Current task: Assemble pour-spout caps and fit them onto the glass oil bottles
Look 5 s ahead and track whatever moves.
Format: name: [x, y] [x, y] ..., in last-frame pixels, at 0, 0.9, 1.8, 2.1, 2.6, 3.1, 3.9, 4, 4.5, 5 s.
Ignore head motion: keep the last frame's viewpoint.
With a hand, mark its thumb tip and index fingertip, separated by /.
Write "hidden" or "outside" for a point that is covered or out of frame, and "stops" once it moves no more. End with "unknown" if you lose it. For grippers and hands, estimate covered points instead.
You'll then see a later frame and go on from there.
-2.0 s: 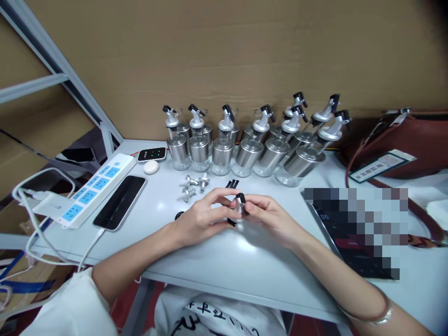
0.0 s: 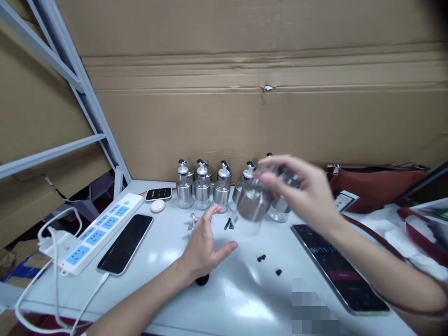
assembled silver and black pour-spout cap: [288, 178] [259, 216] [251, 232] [265, 209] [261, 164] [247, 157] stops
glass oil bottle with steel sleeve: [253, 205] [243, 250] [243, 255] [250, 237] [246, 190] [239, 181] [242, 178] stops
silver spout body: [207, 220] [207, 220] [207, 220] [207, 220] [207, 220] [207, 220] [202, 224] [202, 225] [241, 230] [240, 233]
black round stopper: [202, 279] [202, 279] [202, 279] [202, 279] [202, 279] [202, 279] [202, 279] [202, 279] [202, 274] [203, 262]
left hand: [234, 244]/[217, 207] [243, 273]/[241, 235] [244, 277]/[243, 237] [246, 266]/[238, 230] [219, 236]/[220, 238] [192, 208]/[192, 213] [195, 235]/[199, 213] [197, 235]/[199, 213] [213, 279]/[212, 257] [211, 260]/[215, 263]
right hand: [262, 174]/[262, 169] [250, 193]/[245, 199] [243, 215]/[258, 230] [259, 187]/[268, 195] [250, 155]/[255, 158] [240, 164]/[242, 164] [211, 228]/[203, 229] [212, 229]/[204, 231] [244, 230]/[239, 233] [242, 235]/[238, 236]

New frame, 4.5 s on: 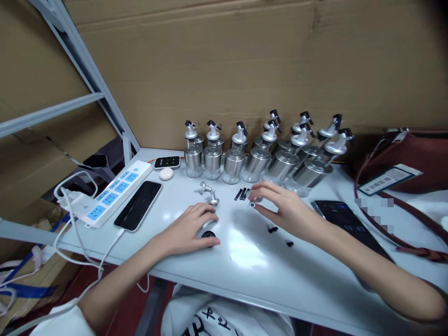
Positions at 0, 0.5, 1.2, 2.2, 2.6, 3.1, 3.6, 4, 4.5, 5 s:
silver spout body: [254, 201] [254, 204] [261, 207] [260, 203] [259, 207] [249, 208] [250, 212] [252, 214] stops
small black spout tip: [275, 228] [275, 228] [275, 228] [275, 228] [275, 228] [275, 228] [273, 229] [274, 210] [265, 203] [260, 204]
black round stopper: [209, 237] [210, 227] [218, 218] [223, 221] hidden hidden hidden hidden hidden hidden
left hand: [219, 242]/[220, 223] [218, 226]/[223, 229] [224, 226]/[222, 217] [240, 214]/[239, 211] [252, 216]/[255, 205] [251, 224]/[240, 214] [253, 228]/[238, 219] [254, 229]/[241, 219] stops
right hand: [257, 201]/[252, 203] [254, 205]/[250, 207] [257, 209]/[253, 209] [258, 204]/[257, 199] [257, 204]/[261, 205] [266, 210]/[264, 212] [280, 230]/[272, 230] [270, 215]/[281, 215] [264, 203]/[260, 202] [260, 207]/[263, 203]

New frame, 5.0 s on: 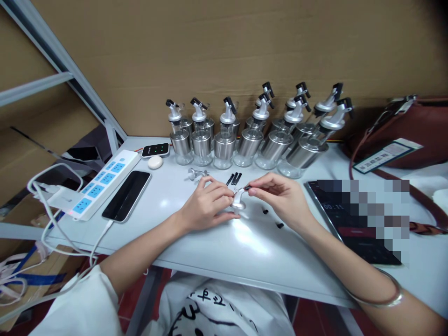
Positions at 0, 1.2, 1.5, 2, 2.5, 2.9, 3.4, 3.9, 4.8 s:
black round stopper: hidden hidden hidden hidden hidden hidden [209, 208] [211, 203] [232, 205]
left hand: [242, 216]/[231, 205] [244, 218]/[237, 203] [245, 220]/[237, 205] [246, 224]/[238, 209] [243, 218]/[236, 204] [242, 219]/[235, 205] [214, 212]/[216, 205] [220, 206]/[214, 206] [232, 211]/[234, 205]
right hand: [247, 191]/[251, 187] [250, 188]/[245, 196] [250, 190]/[243, 196] [251, 195]/[240, 195] [247, 188]/[236, 182] [241, 197]/[243, 189] [245, 189]/[250, 186] [245, 188]/[250, 185] [245, 193]/[245, 190]

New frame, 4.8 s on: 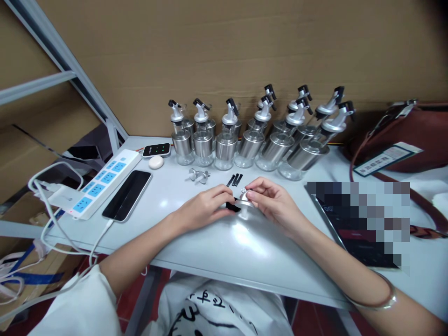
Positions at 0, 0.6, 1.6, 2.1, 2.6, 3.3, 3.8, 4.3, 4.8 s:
silver spout body: [244, 200] [242, 204] [244, 203] [243, 204] [244, 204] [245, 205] [251, 190] [248, 190] [242, 197]
black round stopper: [233, 206] [233, 207] [236, 198] [236, 201] [235, 203] [237, 202] [239, 199] [240, 200] [240, 209]
right hand: [247, 194]/[247, 191] [243, 198]/[244, 194] [247, 198]/[248, 193] [246, 197]/[247, 193] [246, 197]/[246, 194] [247, 197]/[247, 193] [255, 184]/[258, 181] [251, 184]/[255, 181] [243, 191]/[246, 187]

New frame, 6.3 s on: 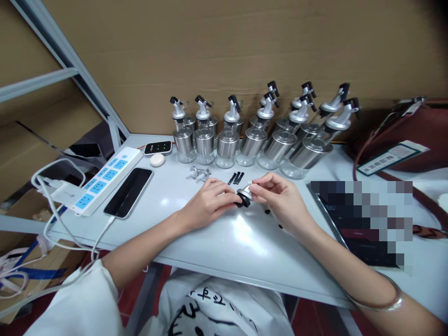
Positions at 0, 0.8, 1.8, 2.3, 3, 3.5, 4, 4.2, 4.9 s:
silver spout body: [246, 191] [242, 185] [239, 188] [238, 190] [238, 194] [237, 193] [239, 195] [238, 195] [234, 200]
black round stopper: [243, 200] [241, 193] [239, 198] [239, 200] [240, 205] [239, 203] [240, 204] [239, 204] [235, 208]
left hand: [238, 204]/[241, 203] [239, 203]/[240, 191] [237, 206]/[235, 190] [233, 208]/[232, 195] [233, 213]/[231, 202] [235, 213]/[230, 202] [235, 211]/[231, 205] [236, 211]/[231, 204] [231, 216]/[225, 212]
right hand: [249, 187]/[254, 186] [243, 201]/[243, 184] [243, 206]/[241, 188] [244, 210]/[239, 190] [245, 213]/[243, 201] [246, 212]/[238, 197] [246, 210]/[244, 203] [246, 209]/[242, 199] [243, 217]/[233, 202]

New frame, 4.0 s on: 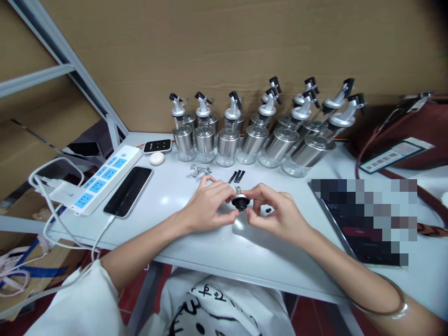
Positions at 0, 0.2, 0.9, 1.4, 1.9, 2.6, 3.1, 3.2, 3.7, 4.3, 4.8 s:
silver spout body: [239, 194] [238, 194] [235, 199] [236, 203] [241, 192] [236, 189] [233, 183] [233, 183] [234, 187] [239, 196] [240, 198]
small black spout tip: hidden hidden hidden hidden hidden [234, 177] [234, 173] [234, 173] [234, 177] [241, 183] [241, 184]
black round stopper: [241, 203] [240, 203] [236, 207] [237, 211] [242, 200] [235, 200] [229, 194] [229, 194] [230, 198] [234, 205] [235, 206]
black plastic lever: [241, 175] [241, 175] [241, 175] [241, 175] [241, 175] [241, 175] [241, 191] [244, 194] [244, 196] [250, 185] [249, 187]
left hand: [236, 210]/[231, 204] [237, 210]/[232, 203] [231, 216]/[226, 211] [231, 218]/[222, 216] [235, 209]/[236, 200] [237, 203]/[244, 196] [231, 196]/[238, 191] [231, 196]/[237, 191] [237, 202]/[239, 195] [241, 211]/[240, 202] [241, 212]/[241, 203]
right hand: [247, 209]/[244, 202] [247, 208]/[242, 197] [244, 216]/[234, 201] [245, 218]/[248, 217] [240, 205]/[246, 200] [242, 200]/[245, 194] [242, 204]/[242, 202] [245, 201]/[245, 201] [250, 196]/[252, 201] [250, 191]/[257, 194] [246, 195]/[254, 197]

